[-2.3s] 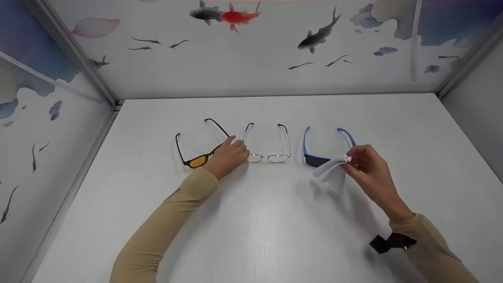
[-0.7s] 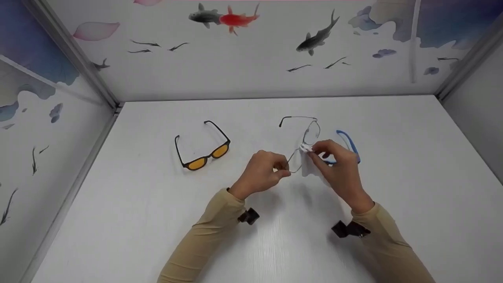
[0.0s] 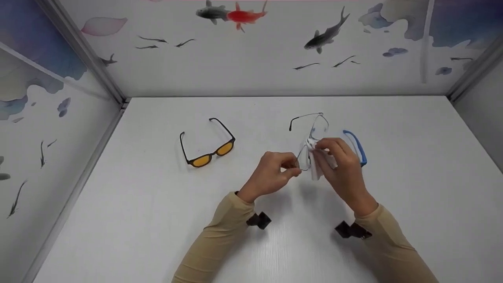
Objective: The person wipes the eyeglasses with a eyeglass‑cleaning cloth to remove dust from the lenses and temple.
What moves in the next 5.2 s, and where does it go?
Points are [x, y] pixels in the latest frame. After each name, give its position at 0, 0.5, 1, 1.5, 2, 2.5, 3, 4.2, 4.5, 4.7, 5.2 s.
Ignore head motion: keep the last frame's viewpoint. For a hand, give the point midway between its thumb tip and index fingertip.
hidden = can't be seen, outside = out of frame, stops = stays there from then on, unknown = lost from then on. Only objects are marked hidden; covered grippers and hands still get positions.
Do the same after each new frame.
thin silver metal-frame eyeglasses: [310, 140] [311, 137] [316, 141] [310, 136] [305, 132] [312, 127] [322, 138] [325, 144] [316, 143] [308, 145] [291, 143]
white eyeglass-cleaning cloth: [317, 163] [314, 163] [317, 149] [309, 154] [316, 166] [314, 164] [316, 149] [309, 150] [305, 163] [313, 164] [354, 174]
left hand: [303, 171] [304, 169] [305, 171] [301, 168] [297, 163] [301, 160] [310, 169] [303, 174] [298, 172] [290, 170] [269, 161]
right hand: [317, 153] [314, 155] [320, 153] [314, 159] [315, 160] [323, 150] [322, 150] [310, 154] [309, 164] [321, 167] [353, 164]

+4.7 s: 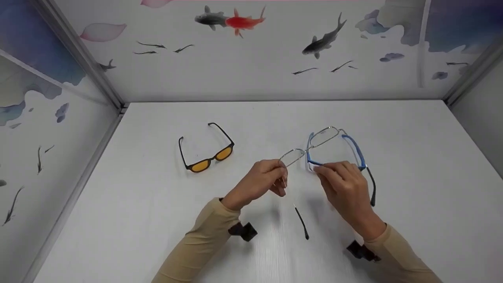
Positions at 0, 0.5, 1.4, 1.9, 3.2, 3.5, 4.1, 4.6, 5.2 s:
thin silver metal-frame eyeglasses: [307, 149] [290, 148] [294, 157] [298, 159] [294, 160] [296, 166] [293, 164] [284, 146] [271, 127]
white eyeglass-cleaning cloth: [312, 169] [354, 178] [332, 182] [323, 181] [315, 188] [310, 178] [305, 181] [317, 185] [292, 166]
left hand: [289, 175] [268, 166] [268, 159] [272, 154] [274, 147] [278, 149] [272, 150] [261, 143] [252, 140]
right hand: [320, 172] [353, 168] [325, 164] [316, 164] [307, 180] [305, 168] [302, 171] [320, 180] [299, 169]

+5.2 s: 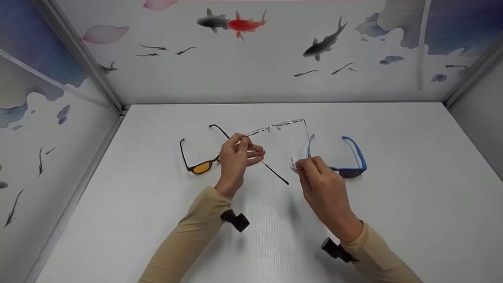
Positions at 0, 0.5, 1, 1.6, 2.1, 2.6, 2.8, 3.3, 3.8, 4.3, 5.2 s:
thin silver metal-frame eyeglasses: [273, 128] [263, 122] [270, 125] [276, 141] [285, 164] [279, 159] [287, 162] [292, 168] [297, 167] stops
white eyeglass-cleaning cloth: [295, 167] [291, 162] [287, 169] [309, 149] [302, 134] [290, 149] [289, 146] [303, 153] [312, 153] [311, 149] [308, 168]
left hand: [254, 142] [247, 137] [253, 143] [264, 161] [270, 182] [267, 181] [271, 184] [275, 189] [279, 191] [282, 193] [279, 190]
right hand: [301, 170] [296, 165] [292, 156] [313, 139] [309, 136] [291, 158] [297, 148] [308, 160] [314, 159] [312, 156] [311, 166]

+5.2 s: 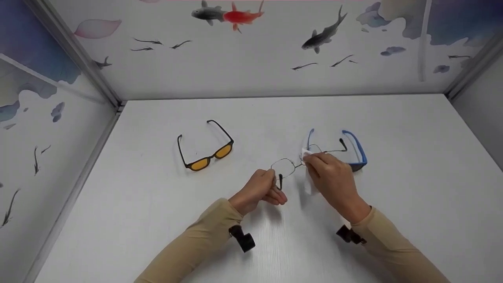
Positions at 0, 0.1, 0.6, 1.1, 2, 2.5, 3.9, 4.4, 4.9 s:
thin silver metal-frame eyeglasses: [298, 164] [293, 163] [269, 144] [274, 146] [287, 157] [266, 139] [289, 164] [282, 159] [275, 149]
white eyeglass-cleaning cloth: [307, 164] [310, 162] [337, 169] [337, 190] [321, 169] [312, 197] [315, 171] [310, 199] [308, 206]
left hand: [278, 186] [275, 185] [260, 172] [261, 172] [266, 175] [250, 159] [266, 178] [260, 170] [257, 164]
right hand: [311, 162] [314, 166] [348, 161] [347, 180] [332, 161] [324, 192] [324, 167] [325, 196] [324, 201]

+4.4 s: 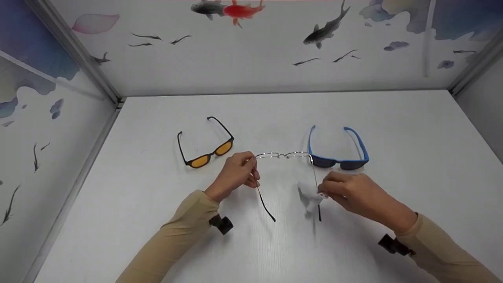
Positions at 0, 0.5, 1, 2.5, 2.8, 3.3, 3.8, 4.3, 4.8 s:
thin silver metal-frame eyeglasses: [283, 156] [276, 146] [288, 144] [283, 137] [280, 134] [294, 137] [299, 137] [293, 130] [269, 107]
white eyeglass-cleaning cloth: [310, 197] [309, 203] [294, 200] [310, 203] [306, 208] [288, 187] [290, 175] [301, 193] [335, 187]
left hand: [260, 167] [258, 162] [273, 164] [273, 155] [276, 153] [287, 159] [291, 158] [284, 154] [265, 135]
right hand: [326, 194] [325, 199] [303, 196] [321, 199] [316, 203] [297, 176] [293, 162] [309, 181] [347, 180]

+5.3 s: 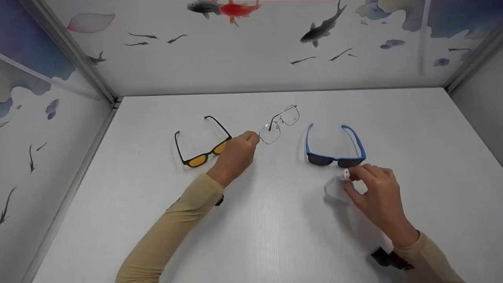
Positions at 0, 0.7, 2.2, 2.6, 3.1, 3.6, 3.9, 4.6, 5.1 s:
thin silver metal-frame eyeglasses: [280, 123] [275, 157] [268, 156] stops
white eyeglass-cleaning cloth: [337, 186] [337, 193] [352, 173] [364, 167] [329, 166] [318, 167] [325, 157] [320, 171] [316, 176]
blue-framed dark sunglasses: [336, 157] [336, 157] [340, 158] [352, 144] [350, 135] [330, 136] [333, 143] [321, 149] [315, 152]
left hand: [260, 143] [257, 157] [313, 159] [326, 161] [334, 169] [320, 173] [320, 178] [311, 183] [307, 187]
right hand: [350, 179] [349, 185] [367, 167] [377, 159] [338, 167] [328, 168] [328, 161] [327, 174] [323, 178]

